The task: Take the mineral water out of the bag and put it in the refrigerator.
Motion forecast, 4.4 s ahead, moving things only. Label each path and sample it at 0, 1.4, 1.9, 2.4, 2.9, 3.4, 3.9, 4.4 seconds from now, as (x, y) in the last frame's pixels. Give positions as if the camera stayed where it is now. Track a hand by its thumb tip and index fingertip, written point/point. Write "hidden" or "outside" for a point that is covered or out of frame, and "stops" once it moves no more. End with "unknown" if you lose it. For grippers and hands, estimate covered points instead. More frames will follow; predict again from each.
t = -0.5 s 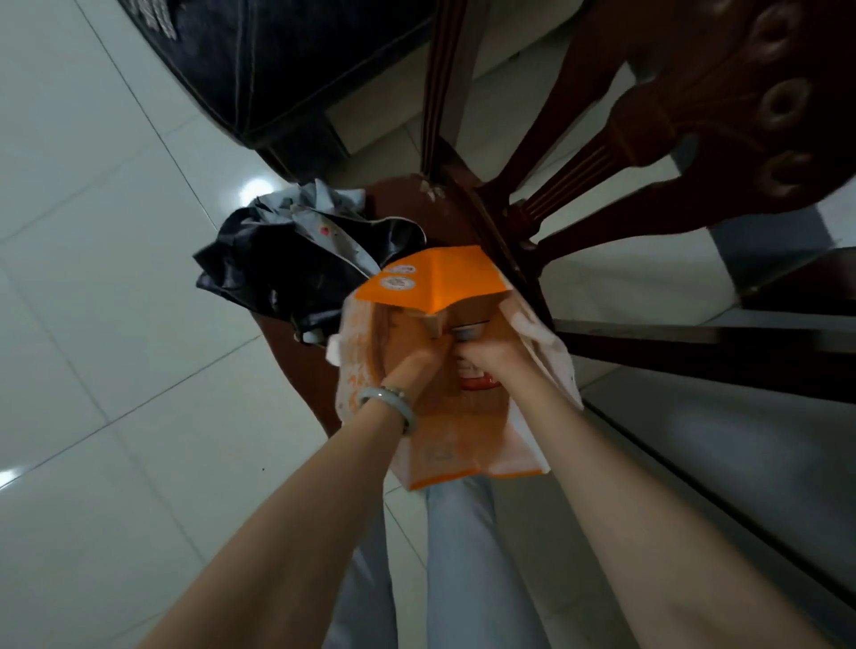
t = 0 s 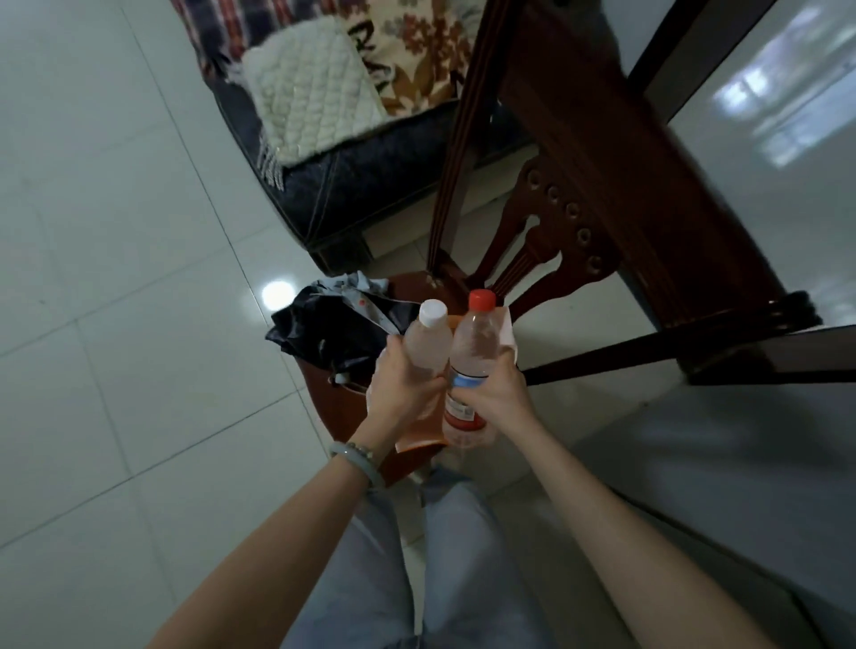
white-capped water bottle: (427, 353) outside hidden hidden outside outside outside outside
red-capped water bottle with blue and red label: (472, 368) outside hidden hidden outside outside outside outside
left hand: (458, 378)/(416, 349) outside unknown
right hand: (450, 391)/(490, 351) outside unknown

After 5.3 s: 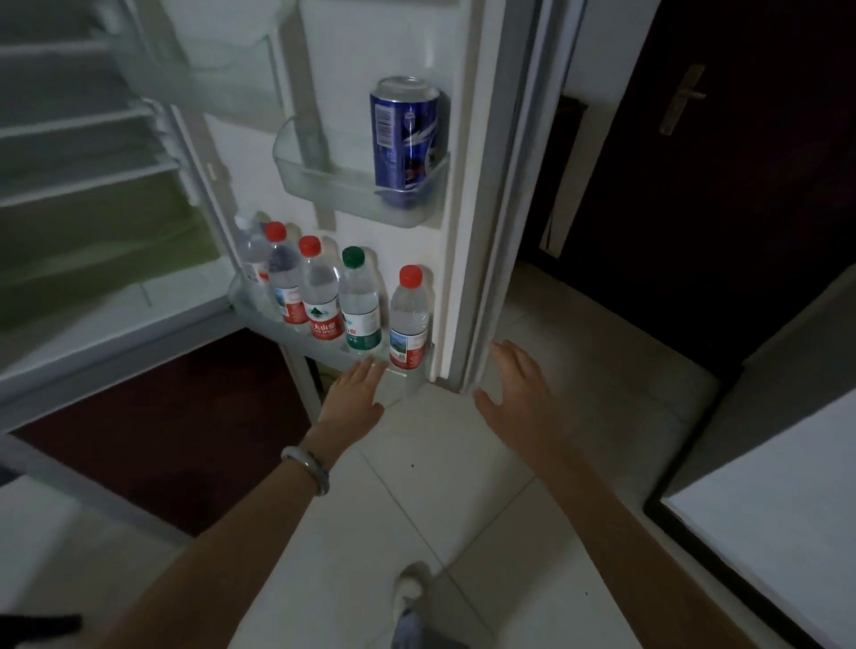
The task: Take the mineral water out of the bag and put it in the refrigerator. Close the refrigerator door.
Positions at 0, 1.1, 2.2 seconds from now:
refrigerator door: (354, 181) outside outside
left hand: (379, 401)/(383, 358) outside outside
right hand: (476, 390)/(493, 343) (120, 445)/(75, 368) outside

